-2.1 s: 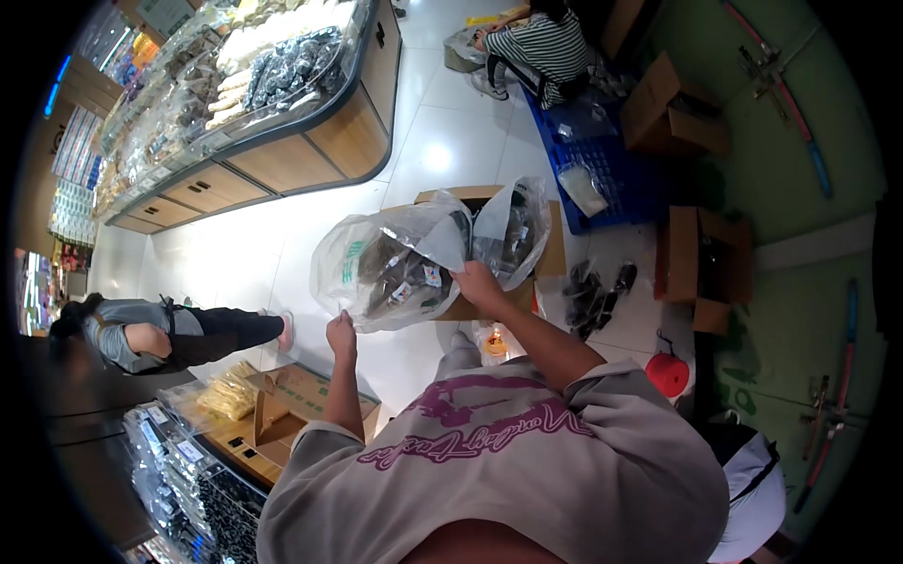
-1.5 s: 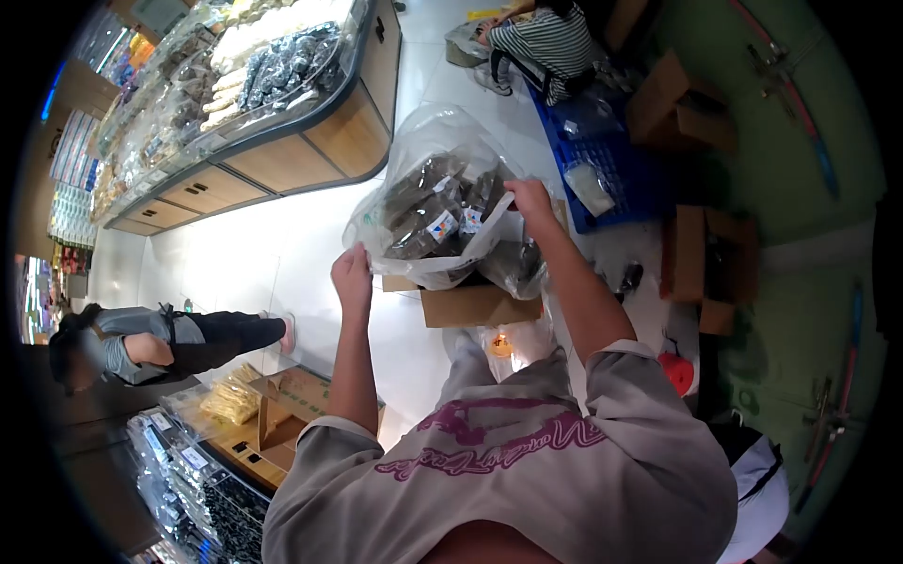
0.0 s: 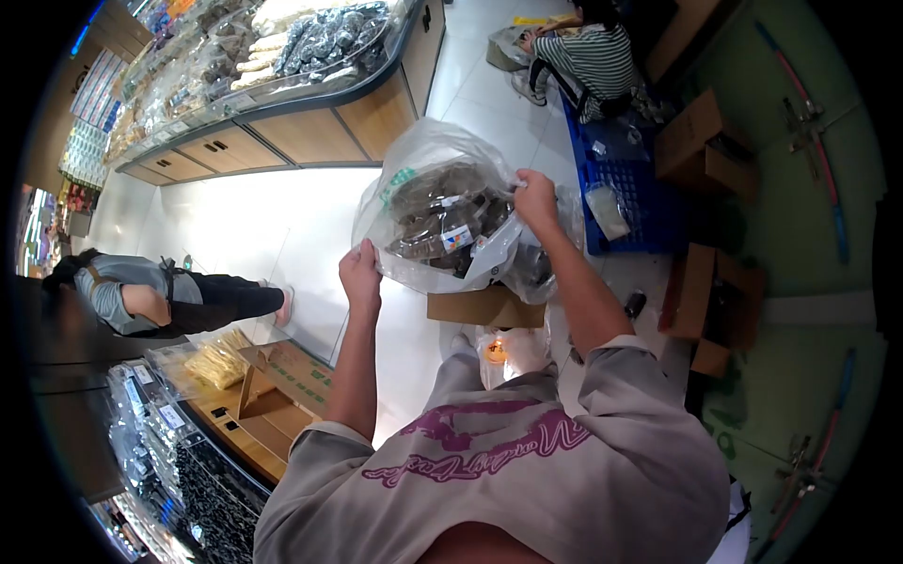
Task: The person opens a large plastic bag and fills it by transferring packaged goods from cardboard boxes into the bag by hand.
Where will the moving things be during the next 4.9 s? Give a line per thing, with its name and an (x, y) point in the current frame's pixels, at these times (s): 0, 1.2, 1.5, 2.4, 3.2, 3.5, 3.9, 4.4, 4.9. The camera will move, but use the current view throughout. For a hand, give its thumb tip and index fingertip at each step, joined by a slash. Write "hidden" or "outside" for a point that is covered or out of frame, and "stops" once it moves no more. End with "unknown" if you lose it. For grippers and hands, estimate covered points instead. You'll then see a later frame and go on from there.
large white plastic bag with green print: (440, 211) (462, 191) (474, 175) (489, 206) (456, 225) (435, 225) (426, 224) (415, 229) (452, 215)
left hand: (367, 238)/(377, 257) (381, 140)/(388, 163) (402, 125)/(409, 144) (449, 215)/(444, 228) (397, 235)/(397, 239) (388, 256)/(386, 251) (379, 254)/(377, 252) (376, 274)/(374, 274) (418, 256)/(418, 254)
right hand: (521, 183)/(515, 174) (546, 143)/(545, 133) (556, 137)/(562, 125) (545, 181)/(541, 174) (527, 186)/(526, 180) (496, 200)/(500, 185) (474, 201)/(483, 189) (458, 221)/(474, 210) (510, 227)/(506, 226)

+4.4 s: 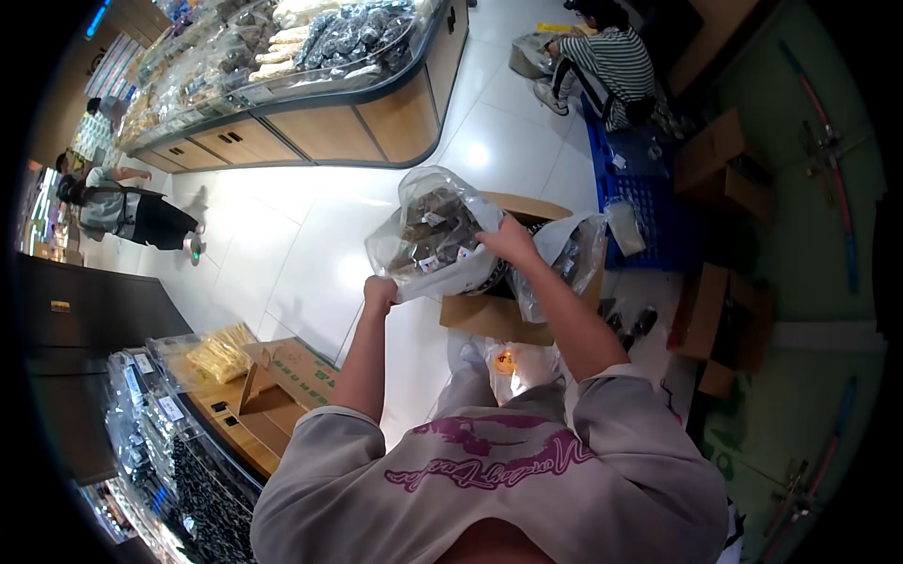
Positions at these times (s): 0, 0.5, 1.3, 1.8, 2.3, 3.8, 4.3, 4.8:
large white plastic bag with green print: (435, 237) (474, 225) (439, 255) (445, 260) stops
left hand: (392, 281)/(390, 282) (439, 268)/(440, 265) (421, 302)/(412, 296) (356, 326)/(371, 333) (473, 373)/(468, 375) (669, 356)/(662, 358) (730, 327)/(727, 325) (718, 300)/(718, 293)
right hand: (483, 234)/(499, 222) (535, 242)/(530, 241) (492, 272)/(499, 272) (571, 360)/(573, 371) (639, 425)/(635, 426) (702, 458)/(699, 458) (735, 369)/(733, 371) (709, 327)/(708, 332)

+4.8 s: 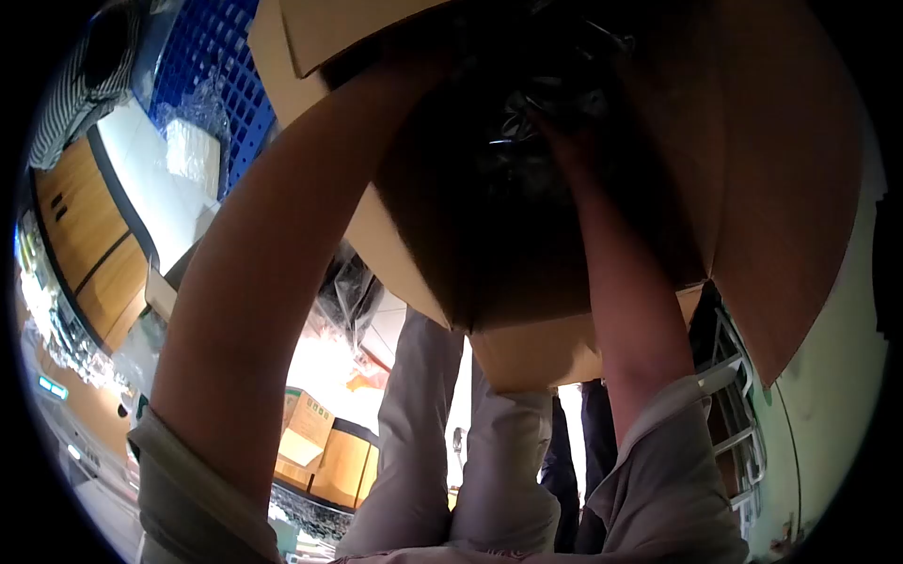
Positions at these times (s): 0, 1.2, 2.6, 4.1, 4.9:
clear packet of dried goods: hidden (278, 516) (136, 402) (129, 393) (142, 386)
left hand: (456, 20)/outside (311, 536)/(306, 536) (148, 392)/(143, 385) (150, 373)/(136, 367) (161, 369)/(147, 365)
right hand: (527, 111)/(571, 101) (566, 174)/(578, 153) (529, 363)/(535, 350) (428, 386)/(437, 374) (430, 395)/(442, 388)

